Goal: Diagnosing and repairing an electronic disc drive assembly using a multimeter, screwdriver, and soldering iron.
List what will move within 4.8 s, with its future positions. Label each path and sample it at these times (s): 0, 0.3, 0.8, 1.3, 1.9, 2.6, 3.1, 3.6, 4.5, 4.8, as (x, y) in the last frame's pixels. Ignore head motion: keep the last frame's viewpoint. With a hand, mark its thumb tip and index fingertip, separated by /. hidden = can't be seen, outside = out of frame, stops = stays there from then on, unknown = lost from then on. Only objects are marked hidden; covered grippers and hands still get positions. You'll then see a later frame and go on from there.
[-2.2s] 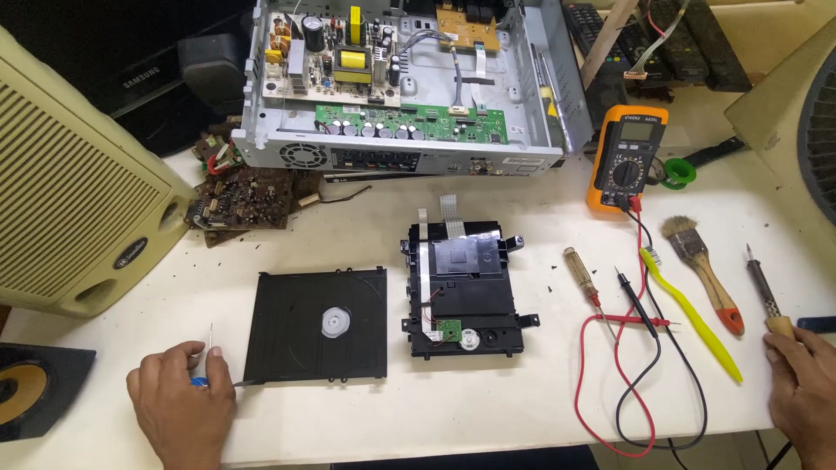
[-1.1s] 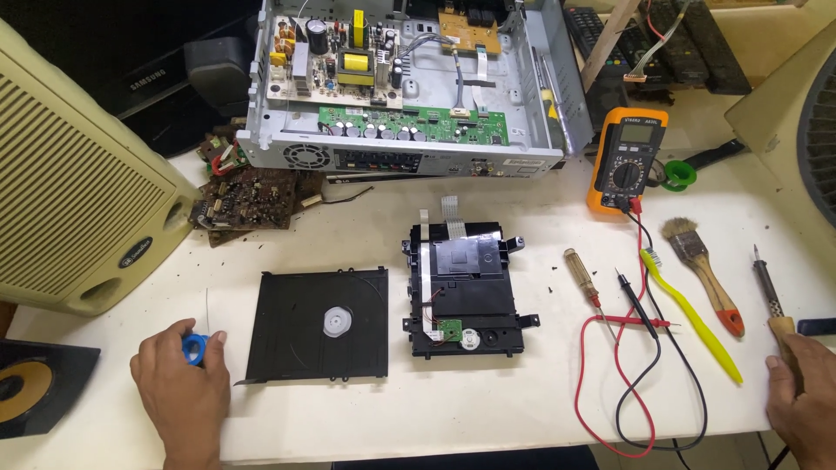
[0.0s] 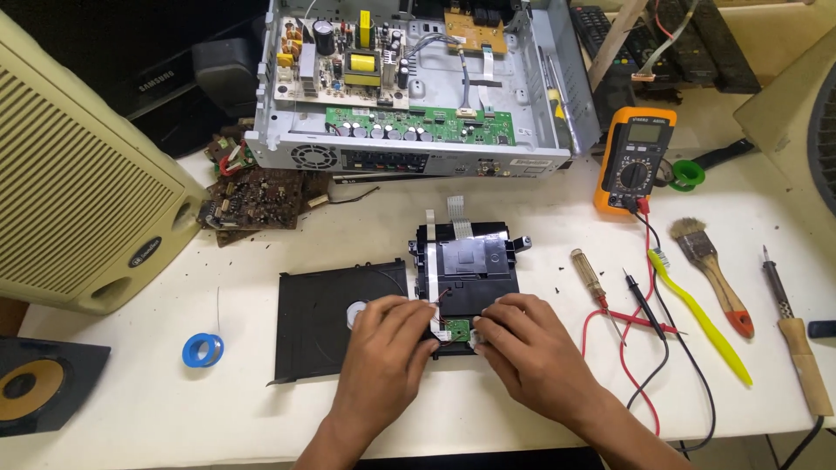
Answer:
yellow toothbrush: (700, 317) (700, 317) (700, 317) (700, 317) (700, 317) (700, 317) (675, 278) (482, 351) (467, 357) (508, 352)
right hand: (477, 342)/(477, 323) (480, 341)/(475, 328) (479, 343)/(472, 325) (668, 317)/(645, 294) (658, 334)/(663, 301) (664, 345)/(665, 318) (690, 298)/(686, 285) (527, 404)/(493, 358) (482, 388)/(470, 374) (527, 395)/(512, 367)

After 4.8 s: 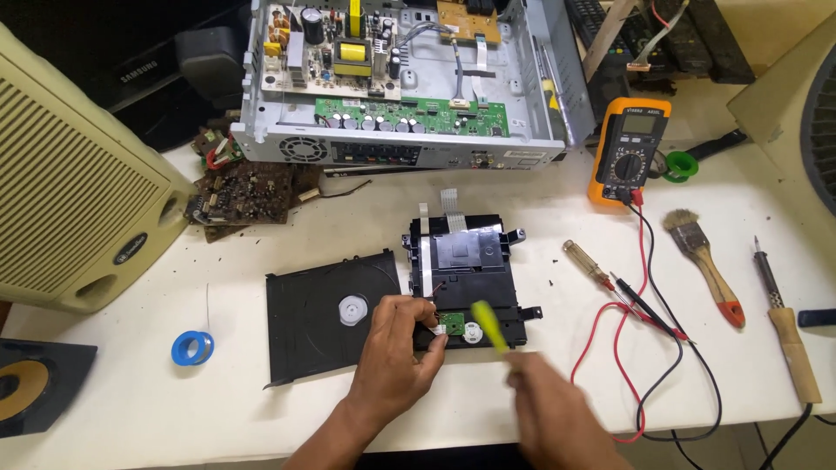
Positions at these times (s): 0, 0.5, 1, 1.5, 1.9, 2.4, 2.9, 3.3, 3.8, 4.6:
yellow toothbrush: (503, 347) (489, 350) (483, 346) (477, 350) (503, 336) (582, 341) (697, 267) (675, 272) (691, 286) (691, 286)
right hand: (522, 391)/(508, 363) (510, 389)/(497, 367) (506, 382)/(490, 360) (499, 389)/(483, 367) (524, 378)/(508, 357) (593, 366)/(590, 344) (691, 281)/(696, 263) (679, 287)/(675, 277) (658, 311)/(657, 296) (646, 313)/(648, 296)

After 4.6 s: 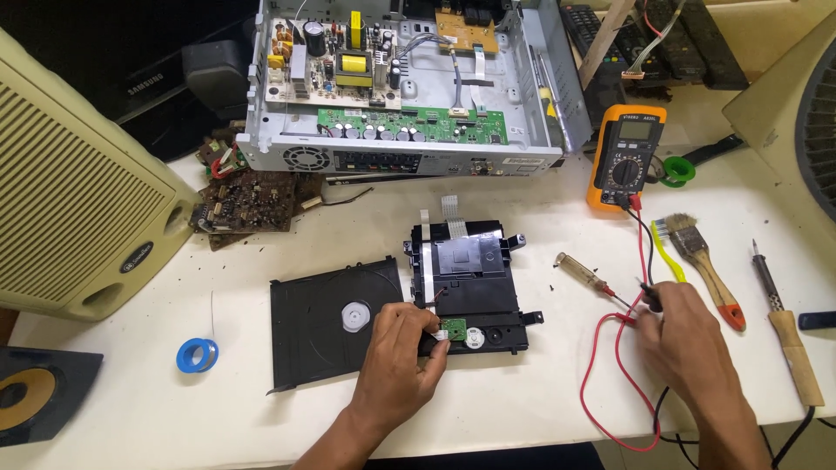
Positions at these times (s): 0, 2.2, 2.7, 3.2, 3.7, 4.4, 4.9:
clear-handled screwdriver: (600, 285) (369, 348) (401, 352) (460, 363) (510, 407) (601, 304) (637, 268)
red multimeter probe: (632, 320) (658, 319) (673, 321) (752, 353) (549, 381) (507, 363) (506, 359)
black multimeter probe: (650, 298) (814, 302) (641, 317) (754, 399) (564, 425) (667, 322) (662, 266)
left hand: (444, 343)/(437, 328) (375, 358)/(392, 334) (411, 362)/(418, 346) (487, 381)/(493, 363) (527, 433)/(558, 416) (506, 409)/(522, 362) (487, 409)/(493, 404)
right hand: (648, 315)/(649, 298) outside/(775, 347) (660, 366)/(629, 329) (684, 405)/(695, 395) (554, 436)/(548, 439) (629, 328)/(632, 336) (643, 286)/(636, 277)

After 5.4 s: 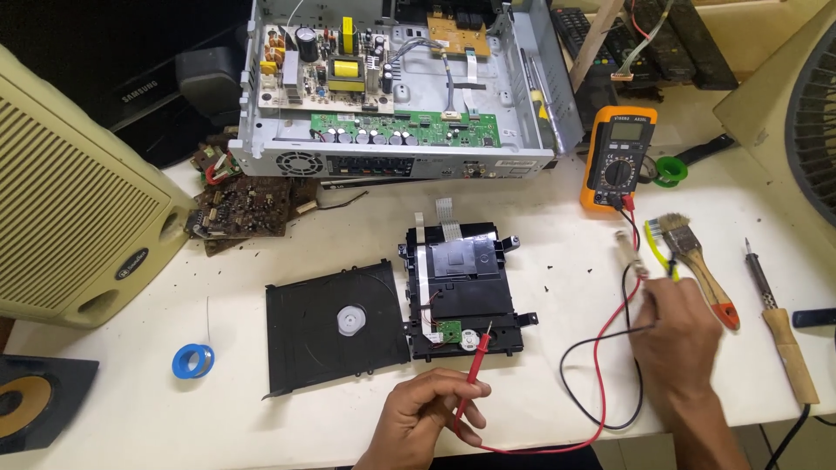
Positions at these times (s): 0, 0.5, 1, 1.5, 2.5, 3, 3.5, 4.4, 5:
clear-handled screwdriver: (640, 269) (698, 293) (688, 291) stops
red multimeter probe: (478, 359) (470, 358) (447, 361) (432, 358) (442, 354) (442, 353) (439, 349) (443, 347) (438, 355)
black multimeter probe: (673, 272) (740, 297) (684, 310) (541, 335) (505, 338) stops
left hand: (462, 399)/(485, 392) (468, 405)/(472, 397) (441, 391)/(456, 376) (421, 390)/(423, 368) (430, 383)/(435, 367) (429, 383)/(434, 367) (428, 383)/(432, 362) (431, 380)/(435, 359) (426, 388)/(428, 367)
right hand: (655, 289)/(646, 290) (713, 317)/(709, 309) (692, 335)/(688, 304) (535, 344)/(527, 329) (498, 344)/(487, 334) (498, 343)/(488, 333) (495, 340)/(484, 324) stops

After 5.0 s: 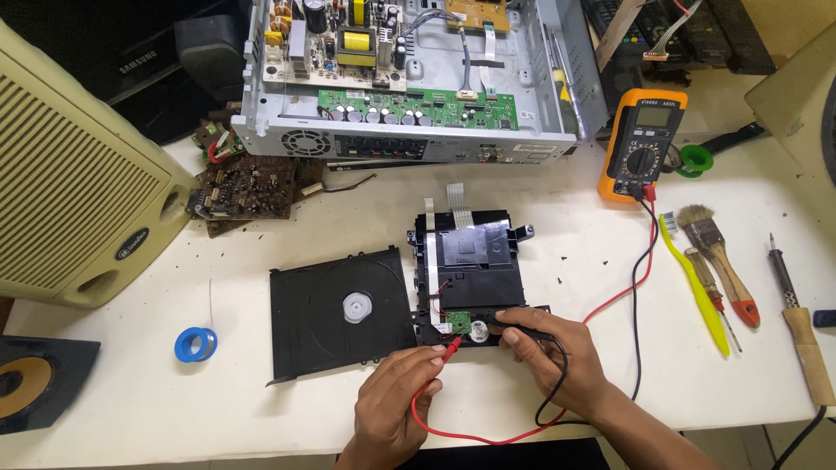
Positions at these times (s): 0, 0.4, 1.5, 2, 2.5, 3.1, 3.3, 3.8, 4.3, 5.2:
red multimeter probe: (451, 350) (447, 347) (441, 343) (428, 349) (439, 348) stops
black multimeter probe: (515, 328) (514, 327) (513, 327) (528, 347) (517, 337) stops
left hand: (437, 383)/(440, 362) (434, 380)/(437, 361) (430, 373)/(436, 356) (411, 382)/(416, 367) (426, 381)/(429, 362) (427, 376)/(430, 357) stops
right hand: (510, 334)/(497, 319) (508, 333)/(496, 319) (508, 334)/(496, 319) (523, 354)/(513, 333) (515, 339)/(504, 332) stops

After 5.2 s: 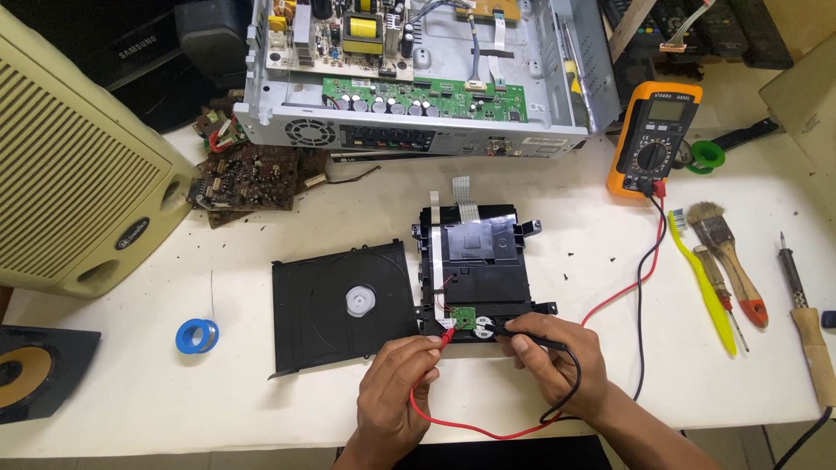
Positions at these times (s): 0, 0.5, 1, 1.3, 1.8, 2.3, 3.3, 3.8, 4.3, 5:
black multimeter probe: (522, 337) (519, 325) (512, 325) stops
right hand: (519, 338)/(508, 331) (515, 329)/(505, 318) (506, 330)/(496, 315) (501, 335)/(493, 321) stops

